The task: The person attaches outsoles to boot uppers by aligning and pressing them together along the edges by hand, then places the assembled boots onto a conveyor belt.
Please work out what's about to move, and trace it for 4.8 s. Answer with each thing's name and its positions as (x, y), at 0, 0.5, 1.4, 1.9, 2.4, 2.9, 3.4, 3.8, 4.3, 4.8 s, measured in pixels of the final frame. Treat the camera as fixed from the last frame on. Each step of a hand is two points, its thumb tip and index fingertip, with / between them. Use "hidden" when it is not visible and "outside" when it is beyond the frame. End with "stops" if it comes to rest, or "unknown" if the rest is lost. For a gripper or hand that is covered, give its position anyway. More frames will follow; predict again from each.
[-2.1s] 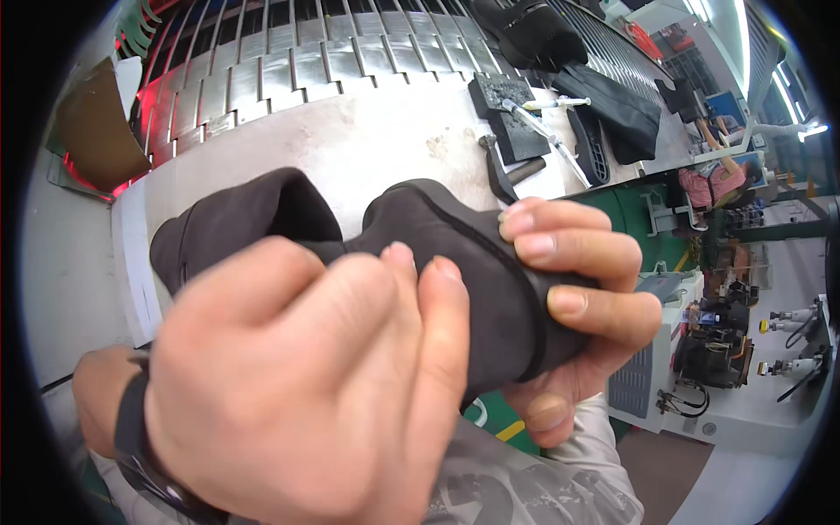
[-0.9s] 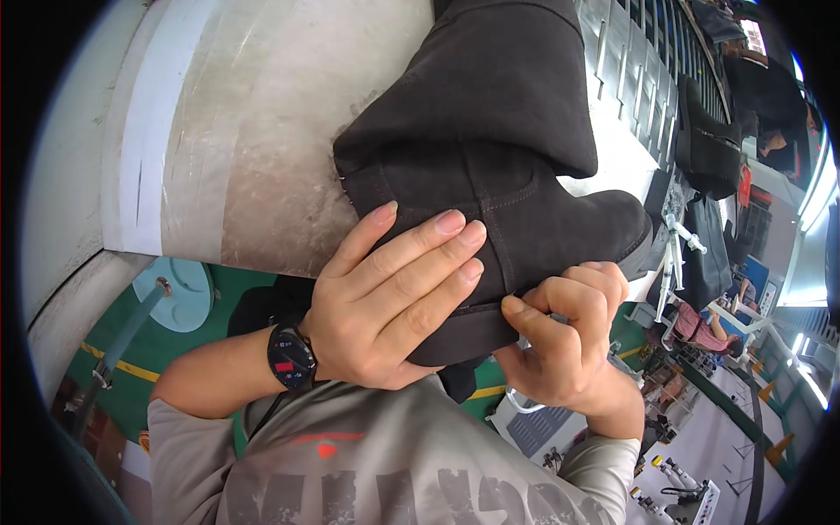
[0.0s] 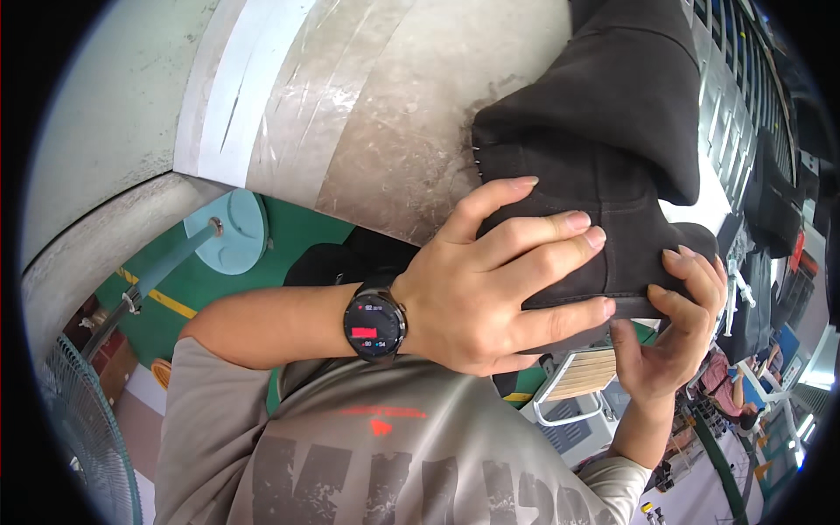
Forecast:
black suede boot with sole: (597, 190) (607, 182) (624, 175) (615, 178) (625, 220) (644, 215) (636, 211) (630, 203) (647, 210) (646, 207)
left hand: (546, 343)/(597, 313) (580, 353)/(652, 224) (612, 301)/(656, 220) (622, 309)/(657, 220) (551, 329)/(637, 223) (781, 162)/(735, 128) (739, 149)/(675, 119) (723, 148)/(699, 124) (723, 134)/(702, 113) (728, 143)/(701, 110)
right hand: (607, 308)/(657, 291) (605, 313)/(657, 297) (712, 306)/(703, 232) (717, 214)/(699, 228) (731, 247)/(689, 208) (694, 261)/(671, 248) (777, 186)/(728, 141) (752, 165)/(737, 154) (690, 246)/(668, 290) (664, 313)/(648, 302)

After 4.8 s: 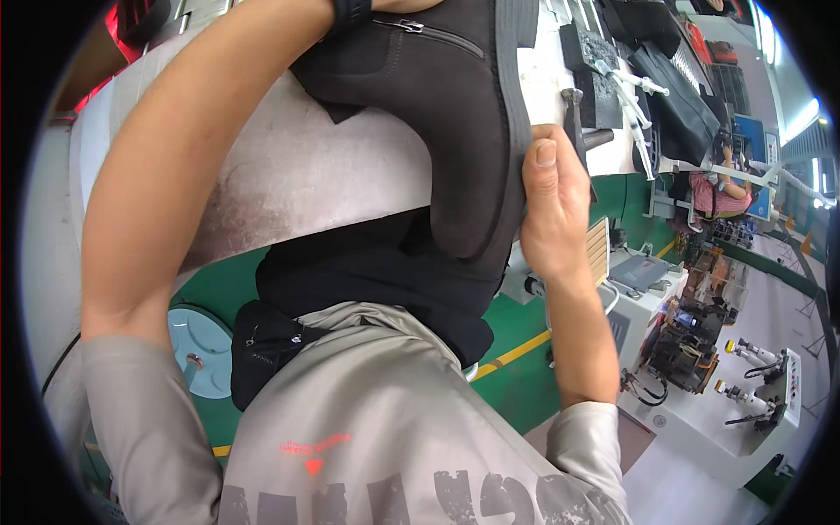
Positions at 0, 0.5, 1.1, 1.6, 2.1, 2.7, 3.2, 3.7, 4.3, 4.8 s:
black suede boot with sole: (433, 72) (431, 75) (436, 72) (446, 62) (452, 53) (458, 52) (458, 50) (462, 49) outside outside
left hand: outside (465, 259)/(525, 114) (485, 272)/(537, 110) (489, 267)/(533, 113) (490, 240)/(548, 99) (519, 212)/(536, 99) (470, 187)/(547, 88) (473, 173)/(493, 64) unknown
right hand: (524, 141)/(517, 150) (615, 92)/(531, 57) (494, 201)/(534, 217) (515, 182)/(500, 199) (640, 174)/(558, 125) (667, 140)/(536, 25) (588, 92)/(562, 60) (496, 144)/(503, 84) (433, 98)/(453, 54) (427, 110)/(430, 81)

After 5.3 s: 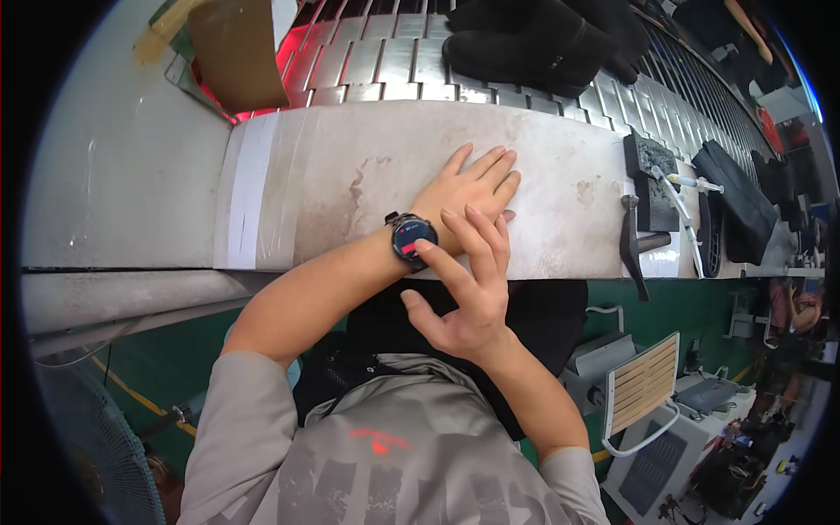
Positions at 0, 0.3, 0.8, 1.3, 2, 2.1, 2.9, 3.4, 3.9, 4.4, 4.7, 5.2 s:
left hand: (504, 214)/(514, 174) (502, 218)/(514, 181) (503, 218)/(515, 179) (440, 184)/(444, 161) (266, 109)/(255, 116) (266, 109)/(255, 116) (279, 102)/(272, 109) (383, 233)/(375, 225) (379, 223)/(370, 214) (372, 225)/(364, 215) (367, 222)/(360, 214) (359, 222)/(353, 213)
right hand: (409, 292)/(419, 246) (439, 266)/(464, 227) (453, 246)/(477, 225) (564, 217)/(570, 197) (576, 236)/(577, 226) (576, 238)/(576, 226) (561, 206)/(565, 212) (556, 199)/(565, 214) (555, 204)/(571, 226) (554, 204)/(567, 224) stops

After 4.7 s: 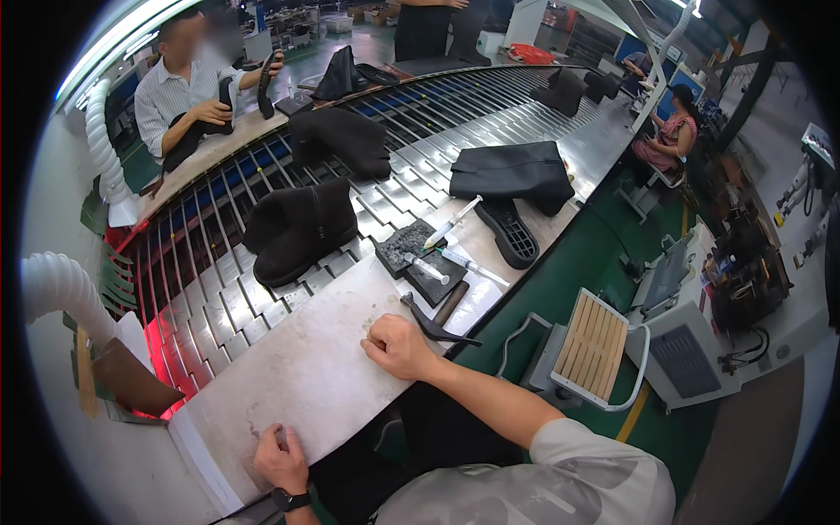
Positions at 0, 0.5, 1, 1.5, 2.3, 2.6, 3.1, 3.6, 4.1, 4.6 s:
right hand: (366, 343)/(384, 345) (363, 346)/(381, 348) (362, 347)/(381, 350) (365, 345)/(380, 347) (362, 346)/(379, 348) (361, 348)/(378, 350) (360, 350)/(375, 351) stops

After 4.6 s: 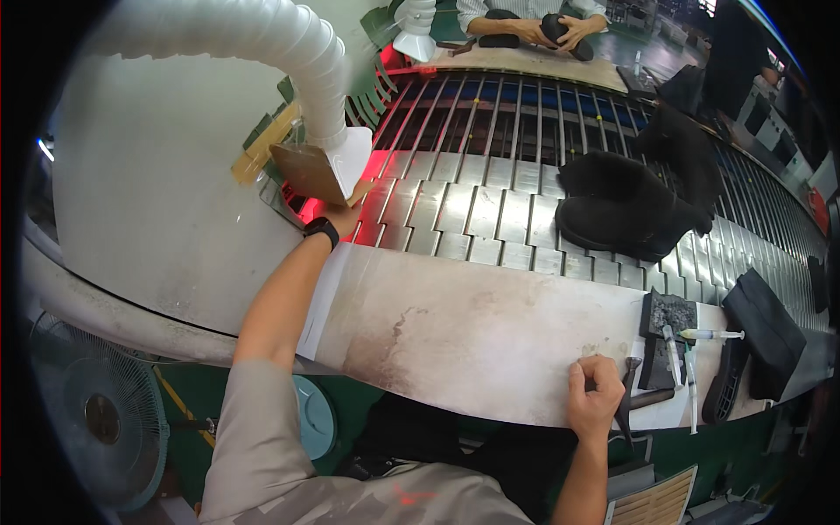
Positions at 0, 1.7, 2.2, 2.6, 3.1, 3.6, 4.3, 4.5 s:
black rubber outsole: hidden (512, 329) (432, 381) (437, 388) (480, 324) stops
left hand: (352, 202)/(340, 189) (534, 379)/(495, 263) (452, 418)/(454, 397) (490, 431)/(475, 392) (448, 294)/(433, 279) (441, 364)/(433, 331) (434, 369)/(441, 333) (424, 347)/(439, 318)
right hand: (573, 367)/(578, 373) (590, 338)/(584, 305) (526, 409)/(507, 376) (535, 404)/(525, 359) (545, 306)/(546, 296) (532, 334)/(535, 325) (522, 337)/(529, 328) (523, 347)/(533, 339)

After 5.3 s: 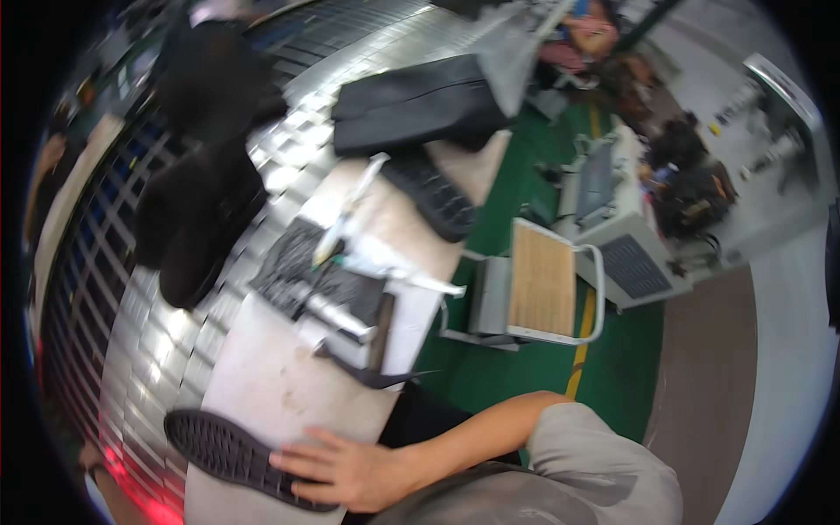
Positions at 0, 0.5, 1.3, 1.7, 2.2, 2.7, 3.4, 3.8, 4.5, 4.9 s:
black rubber outsole: (249, 459) (249, 459) (249, 459) (249, 459) (249, 459) (249, 459) (249, 459) (249, 459) (249, 459) (234, 434)
black suede boot upper: hidden hidden (64, 403) (55, 370) hidden (461, 520) (454, 497) (467, 473) (472, 440) (451, 402)
right hand: (344, 501)/(299, 480) (373, 461)/(336, 431) (377, 452)/(356, 434) (366, 465)/(329, 436) (352, 448)/(329, 429) (548, 457)/(467, 466) (517, 489)/(474, 457) (458, 429)/(424, 421) (465, 446)/(440, 422) (456, 408)/(435, 427)

